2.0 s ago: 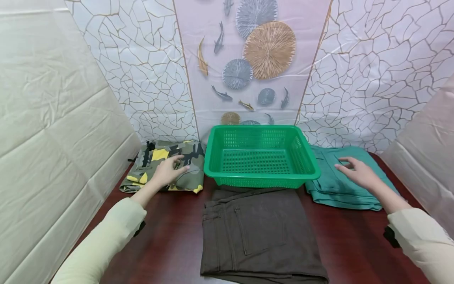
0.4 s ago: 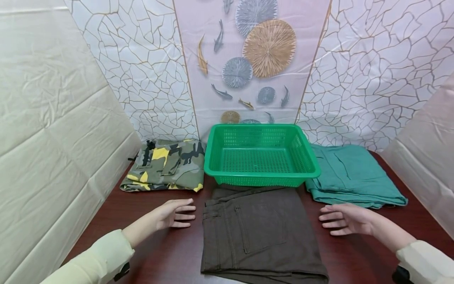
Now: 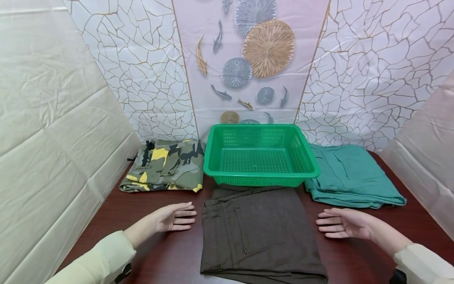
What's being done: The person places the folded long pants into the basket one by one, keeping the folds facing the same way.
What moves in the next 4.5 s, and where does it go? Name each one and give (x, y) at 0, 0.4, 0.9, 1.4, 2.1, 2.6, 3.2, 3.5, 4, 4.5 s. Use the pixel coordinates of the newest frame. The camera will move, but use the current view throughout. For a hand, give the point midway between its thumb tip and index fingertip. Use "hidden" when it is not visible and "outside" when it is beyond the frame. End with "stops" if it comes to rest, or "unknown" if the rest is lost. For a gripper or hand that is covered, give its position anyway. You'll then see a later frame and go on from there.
folded dark brown pants: (260, 233) (260, 233) (260, 233) (260, 233) (260, 233) (259, 232) (259, 231) (259, 227) (258, 218) (261, 207)
left hand: (198, 204) (204, 206) (209, 208) (217, 207) (223, 210) (221, 210) (220, 206) (218, 202) (216, 196) (216, 183)
right hand: (323, 213) (315, 214) (310, 213) (297, 212) (293, 215) (295, 215) (297, 212) (299, 207) (303, 200) (312, 189)

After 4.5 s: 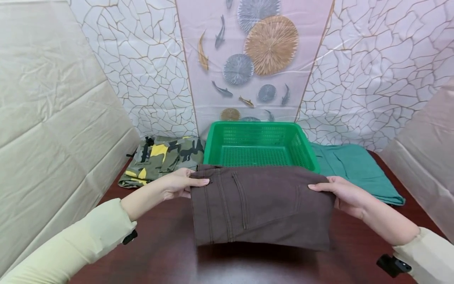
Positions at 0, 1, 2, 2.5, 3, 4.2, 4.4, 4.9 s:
folded dark brown pants: (262, 205) (268, 168) (264, 149) (262, 146) (262, 147) (258, 150) (257, 151) (257, 153)
left hand: (216, 181) (217, 144) (224, 129) (227, 128) (224, 129) (228, 137) (226, 138) (236, 146)
right hand: (313, 188) (316, 149) (302, 131) (297, 129) (298, 128) (295, 146) (293, 149) (286, 150)

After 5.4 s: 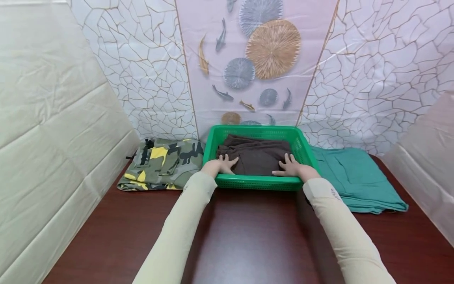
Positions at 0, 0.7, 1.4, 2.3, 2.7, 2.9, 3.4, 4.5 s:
left hand: (243, 165) (243, 167) (247, 158) (232, 151) (212, 143) (203, 145) (187, 152) (180, 163)
right hand: (279, 166) (281, 167) (288, 153) (310, 152) stops

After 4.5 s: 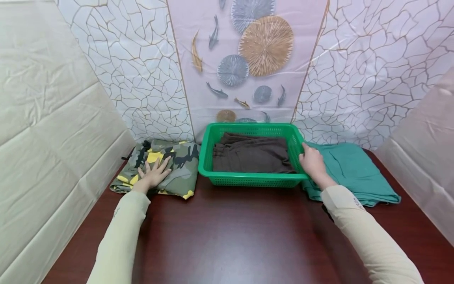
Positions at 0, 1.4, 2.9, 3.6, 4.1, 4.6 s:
folded yellow-green camouflage pants: (160, 168) (154, 190) (166, 207) (174, 219) (191, 226) (190, 226)
left hand: (176, 163) (157, 178) (170, 198) (178, 209) (195, 212) (173, 203)

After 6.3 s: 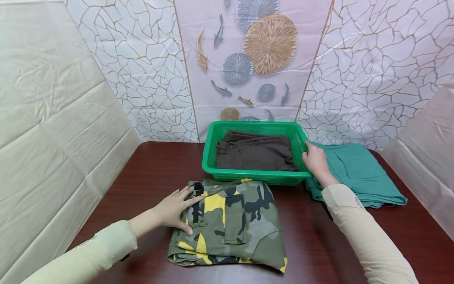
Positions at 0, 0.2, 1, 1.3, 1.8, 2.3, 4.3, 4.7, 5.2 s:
folded yellow-green camouflage pants: (230, 222) (239, 223) (257, 225) stops
left hand: (204, 213) (212, 213) (229, 213) (222, 207) (202, 199) (202, 201) (229, 212) (227, 210) (224, 208)
right hand: (310, 145) (310, 145) (312, 144) (316, 151) (325, 172) (320, 206) (285, 210) (289, 207) (295, 206)

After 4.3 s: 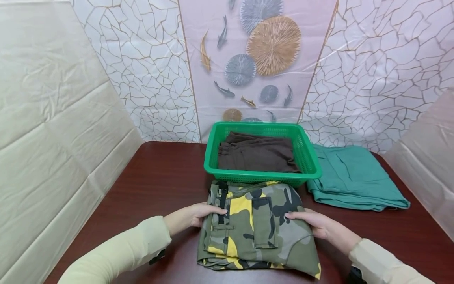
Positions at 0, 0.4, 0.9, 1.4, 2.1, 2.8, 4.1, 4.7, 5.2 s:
folded yellow-green camouflage pants: (258, 226) (257, 225) (258, 226) (258, 225) (261, 211) (256, 170) (262, 140) (261, 144) (260, 149)
left hand: (231, 212) (229, 211) (225, 208) (225, 207) (223, 192) (220, 152) (228, 124) (232, 132) (231, 137)
right hand: (287, 212) (291, 209) (297, 207) (301, 206) (303, 193) (305, 157) (302, 129) (301, 137) (299, 143)

